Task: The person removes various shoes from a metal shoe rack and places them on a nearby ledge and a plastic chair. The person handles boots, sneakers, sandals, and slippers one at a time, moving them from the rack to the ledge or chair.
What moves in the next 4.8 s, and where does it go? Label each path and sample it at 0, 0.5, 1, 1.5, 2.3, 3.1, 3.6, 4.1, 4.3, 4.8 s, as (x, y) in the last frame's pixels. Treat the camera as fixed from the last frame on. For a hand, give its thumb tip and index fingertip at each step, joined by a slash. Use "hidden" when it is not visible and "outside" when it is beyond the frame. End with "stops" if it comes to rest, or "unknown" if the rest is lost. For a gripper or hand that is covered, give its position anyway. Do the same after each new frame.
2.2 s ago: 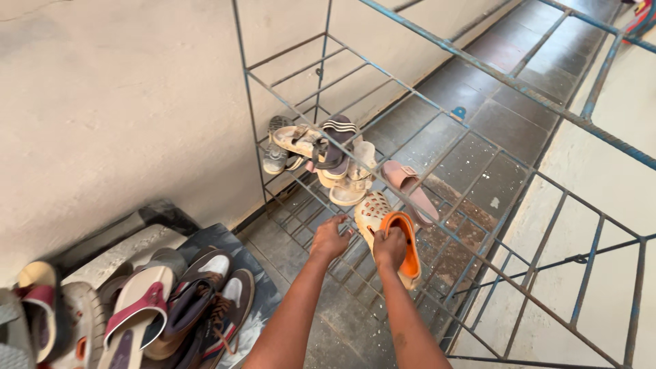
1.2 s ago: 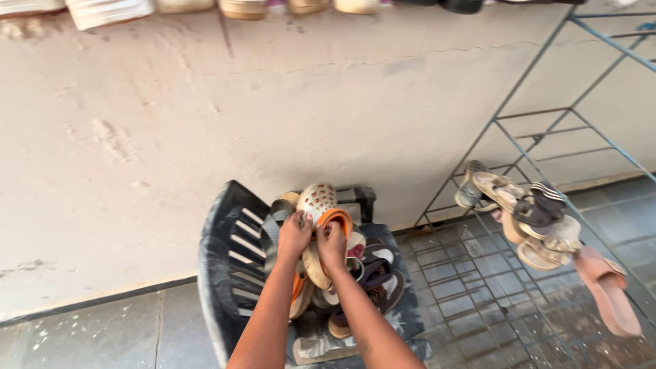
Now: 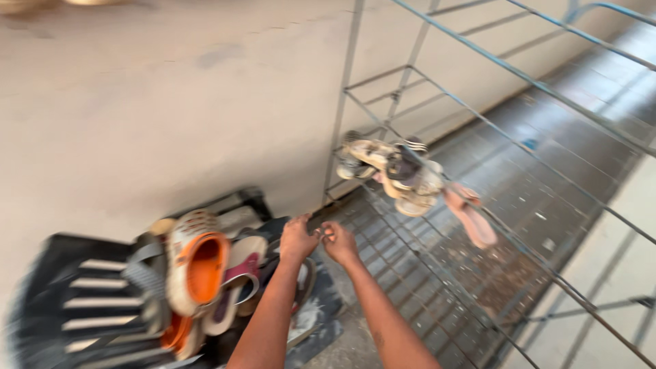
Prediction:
pink slide slipper: (469, 214) (469, 214) (468, 213) (471, 224) (424, 222) (166, 238) (160, 240) (172, 255) stops
left hand: (318, 231)/(309, 214) (424, 238)/(422, 223) (445, 239)/(444, 224) (436, 240)/(432, 226) (366, 225)/(359, 211) (148, 246)/(136, 241) (183, 247)/(168, 234) (342, 219)/(336, 205) (384, 213)/(378, 198) (396, 207)/(390, 192)
right hand: (324, 237)/(326, 225) (436, 248)/(438, 240) (468, 247)/(487, 232) (456, 253)/(481, 246) (412, 235)/(403, 248) (156, 272)/(190, 252) (185, 266)/(189, 245) (353, 219)/(358, 213) (392, 213)/(397, 210) (408, 191)/(415, 194)

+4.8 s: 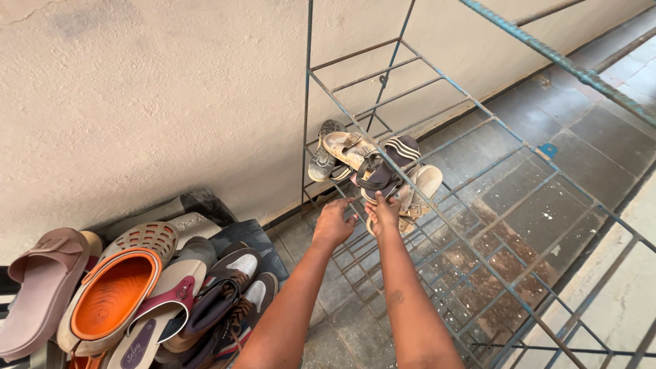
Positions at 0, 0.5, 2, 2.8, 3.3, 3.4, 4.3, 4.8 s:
black sandal with white stripes: (385, 169) (363, 177) outside outside stops
beige buckle sandal: (414, 199) (414, 199) (414, 199) (414, 199) (412, 202) (411, 203) (301, 210) (52, 261)
left hand: (356, 218)/(350, 198) (327, 210)/(318, 193) (20, 314)/outside (347, 222)/(342, 203) (391, 223)/(389, 207) (390, 226)/(387, 210) (282, 206)/(269, 190) (10, 266)/outside
right hand: (379, 192)/(387, 196) (365, 208)/(364, 207) (61, 315)/(65, 288) (359, 222)/(365, 211) (412, 223)/(417, 203) (416, 224)/(416, 204) (302, 197)/(315, 199) (60, 258)/(77, 250)

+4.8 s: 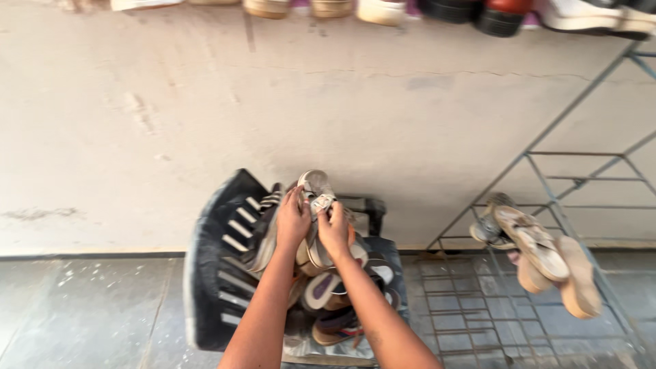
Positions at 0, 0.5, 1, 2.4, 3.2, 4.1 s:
beige buckle sandal: (319, 210) (297, 213) (301, 224) stops
beige buckle sandal: (531, 242) (531, 242) (531, 242) (524, 249) (311, 193) (258, 221)
left hand: (306, 202)/(301, 185) (290, 214)/(285, 196) (412, 238)/(415, 219) (493, 272)/(493, 256) (315, 195)/(292, 182) (365, 216)/(362, 197)
right hand: (319, 210)/(326, 209) (300, 226)/(306, 213) (410, 241)/(412, 234) (514, 268)/(544, 270) (318, 225)/(338, 212) (366, 239)/(371, 216)

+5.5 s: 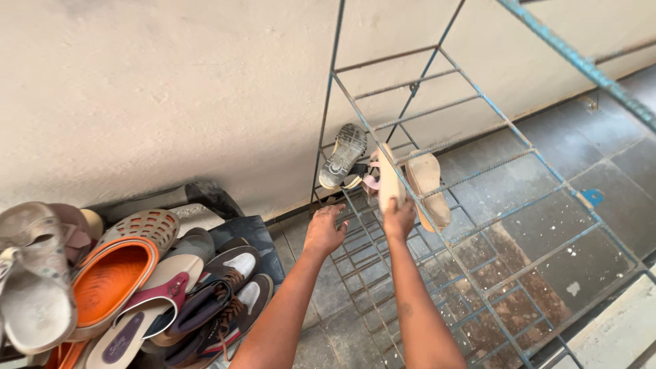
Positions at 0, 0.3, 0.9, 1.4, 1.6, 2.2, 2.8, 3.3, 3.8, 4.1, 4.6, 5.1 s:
pink strappy sandal with tan sole: (387, 181) (363, 179) (40, 207) outside outside outside stops
pink strappy sandal with tan sole: (427, 192) (427, 192) (427, 192) (427, 192) (427, 192) (427, 192) (432, 187) (431, 187) (344, 187) (236, 190) outside outside
left hand: (346, 224)/(342, 205) (330, 211)/(317, 196) (39, 237)/outside outside outside (309, 224)/(308, 199) (406, 225)/(405, 206) (388, 230)/(387, 213) (347, 206)/(323, 193) (238, 209)/(211, 188) outside outside
right hand: (392, 197)/(411, 193) (387, 209)/(371, 204) (82, 249)/(95, 233) outside outside/(5, 285) (313, 222)/(318, 217) (423, 223)/(446, 205) (433, 212)/(451, 205) (377, 233)/(357, 222) (246, 235)/(251, 218) outside outside

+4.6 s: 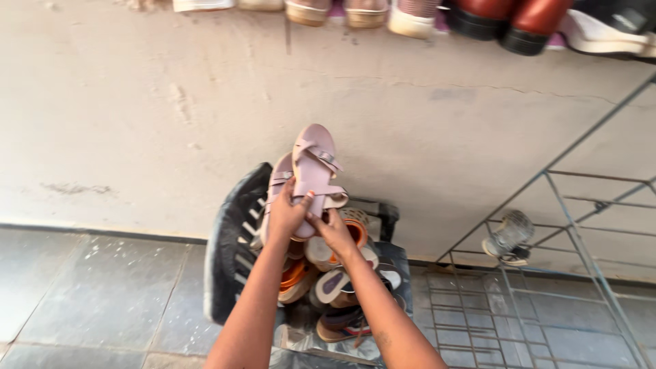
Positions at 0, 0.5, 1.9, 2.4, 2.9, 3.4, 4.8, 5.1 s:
pink strappy sandal with tan sole: (314, 176) (257, 185) hidden hidden (255, 197) stops
black sandal with white stripes: (508, 236) (508, 236) (508, 236) (514, 249) (491, 281) (421, 226) (299, 185) (294, 188)
left hand: (311, 194)/(292, 179) (258, 201)/(243, 180) (500, 278)/(500, 261) (485, 274)/(484, 259) (489, 264)/(482, 224) (427, 228)/(404, 201) (264, 204)/(247, 179) (289, 187)/(278, 161)
right hand: (309, 212)/(312, 202) (265, 217)/(277, 214) (508, 283)/(520, 271) (515, 277)/(518, 273) (512, 253)/(513, 250) (437, 213)/(436, 208) (305, 217)/(324, 187) (318, 210)/(339, 180)

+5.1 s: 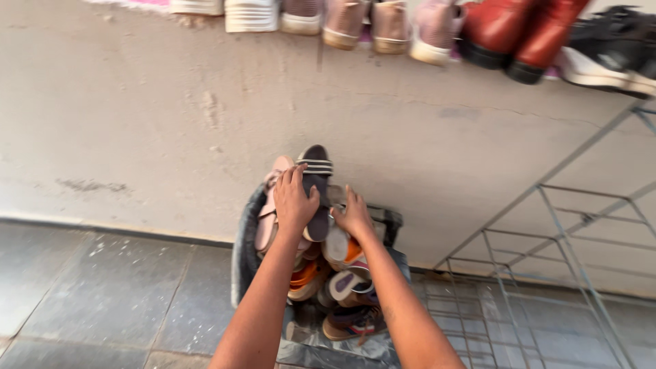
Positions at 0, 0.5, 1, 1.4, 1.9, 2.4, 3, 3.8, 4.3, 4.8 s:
red checked cloth: hidden hidden outside outside outside outside (625, 259) (498, 160) (509, 163) (572, 274)
pink lace-up sneaker: (436, 31) (436, 31) (436, 31) (436, 31) (436, 31) (436, 31) (436, 31) (443, 35) (484, 8) outside
left hand: (313, 188)/(303, 165) (477, 209)/(480, 181) outside outside outside outside (631, 245)/(643, 227) (458, 62)/(442, 21) (494, 75)/(466, 56) (600, 250)/(608, 228)
right hand: (332, 211)/(351, 184) (490, 228)/(520, 204) outside outside outside outside outside (513, 137)/(517, 133) (530, 138)/(526, 131) (623, 237)/(635, 231)

